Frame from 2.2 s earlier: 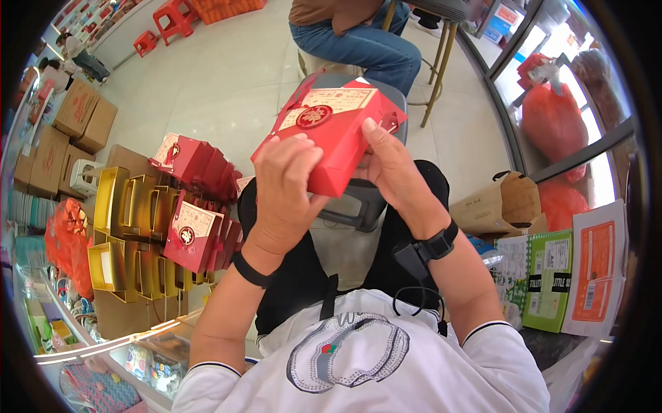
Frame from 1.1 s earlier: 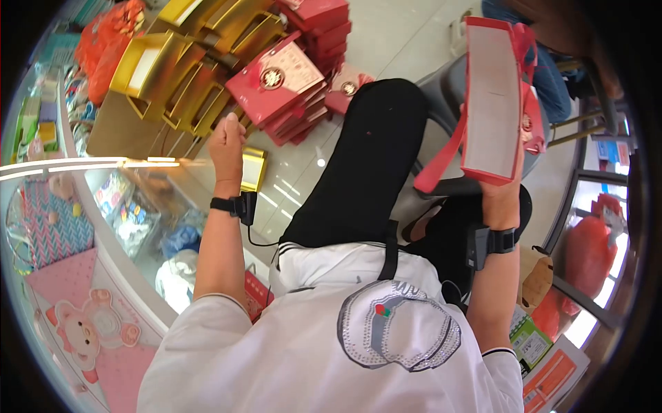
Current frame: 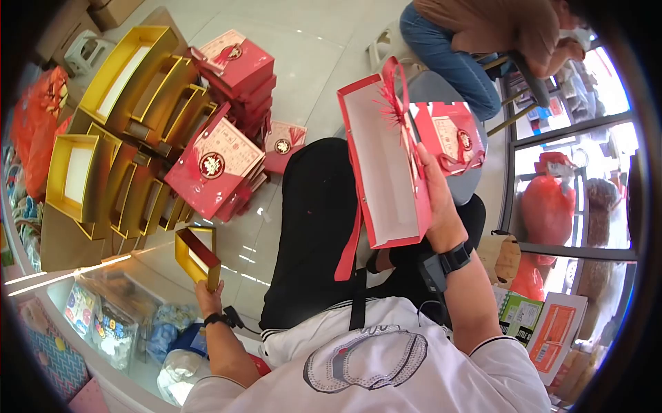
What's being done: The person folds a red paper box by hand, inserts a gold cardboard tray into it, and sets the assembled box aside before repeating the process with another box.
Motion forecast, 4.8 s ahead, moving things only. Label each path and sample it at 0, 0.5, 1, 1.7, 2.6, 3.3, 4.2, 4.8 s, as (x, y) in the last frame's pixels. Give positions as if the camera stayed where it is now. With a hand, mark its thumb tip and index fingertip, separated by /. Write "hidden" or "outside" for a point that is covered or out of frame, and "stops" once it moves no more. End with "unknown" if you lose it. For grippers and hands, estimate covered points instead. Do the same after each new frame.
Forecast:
red paper gift box: (385, 160) (502, 176) (475, 176) (480, 182) (468, 179) (467, 185) (465, 190) (446, 245)
gold cardboard tray: (198, 257) (205, 269) (410, 173) (456, 153) (444, 156) (440, 159) (417, 165) (399, 245)
left hand: (202, 278)/(204, 274) (212, 268)/(225, 262) (348, 162)/(359, 149) (438, 145)/(405, 119) (424, 139)/(395, 121) (424, 153)/(398, 127) (407, 178)/(378, 145) (400, 201)/(398, 184)
right hand: (421, 147)/(390, 141) (500, 170)/(464, 158) (503, 175)/(480, 159) (505, 181)/(482, 163) (495, 190)/(468, 176) (494, 199)/(467, 177) (490, 203)/(468, 180) (474, 223)/(452, 200)

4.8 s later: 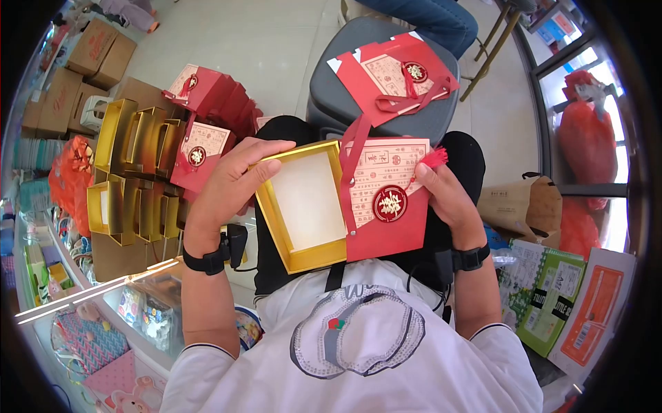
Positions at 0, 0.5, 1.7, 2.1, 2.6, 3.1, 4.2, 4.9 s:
red paper gift box: (386, 198) (392, 205) (256, 115) (206, 138) (193, 152) stops
gold cardboard tray: (303, 206) (313, 226) hidden hidden hidden hidden hidden hidden
red paper gift box: (393, 77) (393, 77) (393, 77) (393, 77) (393, 77) (393, 77) (394, 82) (363, 123)
left hand: (276, 164)/(288, 148) (283, 190)/(294, 173) (211, 141)/(217, 121) (162, 173)/(172, 159) (162, 177)/(154, 172) (210, 147)/(217, 137) (353, 82)/(351, 84) (314, 82)/(308, 91)
right hand: (418, 164)/(401, 143) (420, 159)/(403, 150) (281, 121)/(289, 108) (220, 160)/(233, 143) (200, 187)/(205, 162) (313, 93)/(305, 89) (442, 76)/(435, 79) (410, 136)/(403, 127)

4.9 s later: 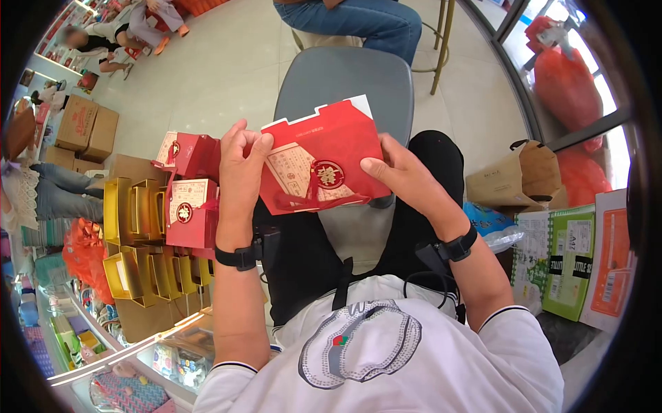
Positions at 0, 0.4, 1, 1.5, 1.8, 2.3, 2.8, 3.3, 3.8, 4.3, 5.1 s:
red paper gift box: (323, 157) (319, 208) (331, 204) (347, 248) (307, 198) (315, 165) (351, 82) (334, 96) (347, 110) stops
left hand: (266, 135)/(265, 142) (287, 173)/(275, 173) (309, 218)/(279, 171) (325, 263)/(314, 230) (268, 224)/(276, 209) (270, 185)/(278, 168) (267, 126)/(232, 107) (286, 119)/(291, 99) (284, 96)/(289, 76) (273, 82)/(287, 77) (281, 84)/(294, 80)
right hand: (364, 158)/(359, 149) (347, 170)/(345, 143) (341, 200)/(338, 198) (347, 239)/(341, 231) (369, 167)/(377, 121) (366, 149)/(363, 122) (394, 106)/(394, 94) (397, 87)/(421, 46) (405, 66)/(392, 63) (413, 55)/(395, 44) (384, 79)/(394, 46)

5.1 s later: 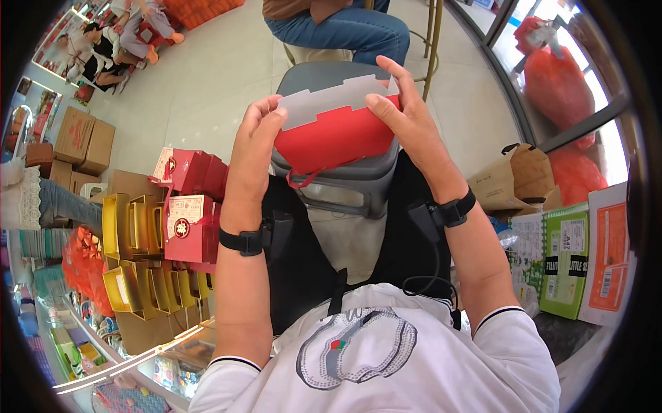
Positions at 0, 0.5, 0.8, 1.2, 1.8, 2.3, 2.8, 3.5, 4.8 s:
red paper gift box: (336, 129) (338, 130) (337, 132) (341, 132) (339, 136) (339, 139) (340, 138) (339, 144) (293, 154)
left hand: (271, 105)/(284, 99) (285, 116)/(282, 98) (289, 125)/(283, 100) (286, 123)/(279, 98) (291, 122)/(288, 101) (284, 119)/(294, 115) (298, 126)/(302, 118) (311, 125)/(306, 118) (238, 280)/(236, 280)
right hand: (369, 96)/(379, 62) (372, 96)/(374, 70) (369, 96)/(366, 76) (388, 97)/(369, 86) (376, 114)/(370, 92) (377, 94)/(367, 91) (371, 111)/(365, 105) (368, 115)/(357, 106) (314, 132)/(306, 129)

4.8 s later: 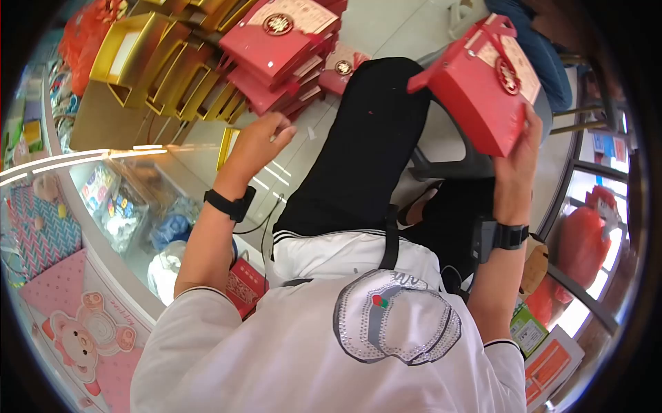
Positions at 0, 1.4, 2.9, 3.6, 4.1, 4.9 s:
red paper gift box: (484, 88) (537, 148) (547, 181) (536, 160) (531, 151) (532, 154)
gold cardboard tray: (228, 148) (283, 146) (511, 117) (501, 98) (511, 103) (519, 103)
left hand: (292, 130)/(285, 126) (270, 172)/(291, 135) (542, 91)/(525, 91) (519, 64)/(499, 54) (493, 144)/(494, 121) (507, 145)/(504, 126)
right hand: (529, 105)/(511, 89) (569, 172)/(551, 147) (563, 204)/(553, 182) (561, 182)/(544, 164) (559, 166)/(541, 152) (559, 170)/(542, 157)

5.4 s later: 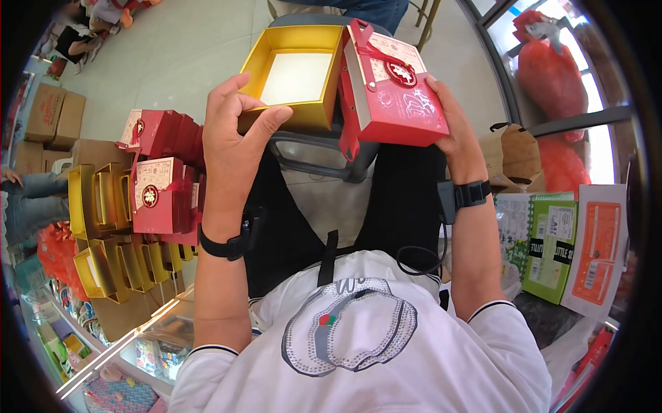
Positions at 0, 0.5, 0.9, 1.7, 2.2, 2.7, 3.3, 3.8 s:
red paper gift box: (395, 88) (393, 82) (405, 78) (384, 87) (345, 91) (276, 99) (126, 121) (137, 124)
gold cardboard tray: (293, 78) (300, 85) (271, 92) (294, 81) (281, 93) hidden hidden hidden
left hand: (284, 110)/(263, 110) (296, 127)/(278, 128) (261, 137)/(245, 139) (306, 135)/(282, 128) (264, 121)/(279, 101) (237, 142)/(245, 123) (122, 128)/(128, 125) (135, 127)/(116, 122)
right hand: (430, 77)/(411, 79) (433, 70)/(411, 72) (448, 69)/(425, 69) (425, 75)/(402, 81) (394, 77)/(370, 83) (325, 76)/(305, 81) (285, 108)/(282, 104) (310, 110)/(300, 108)

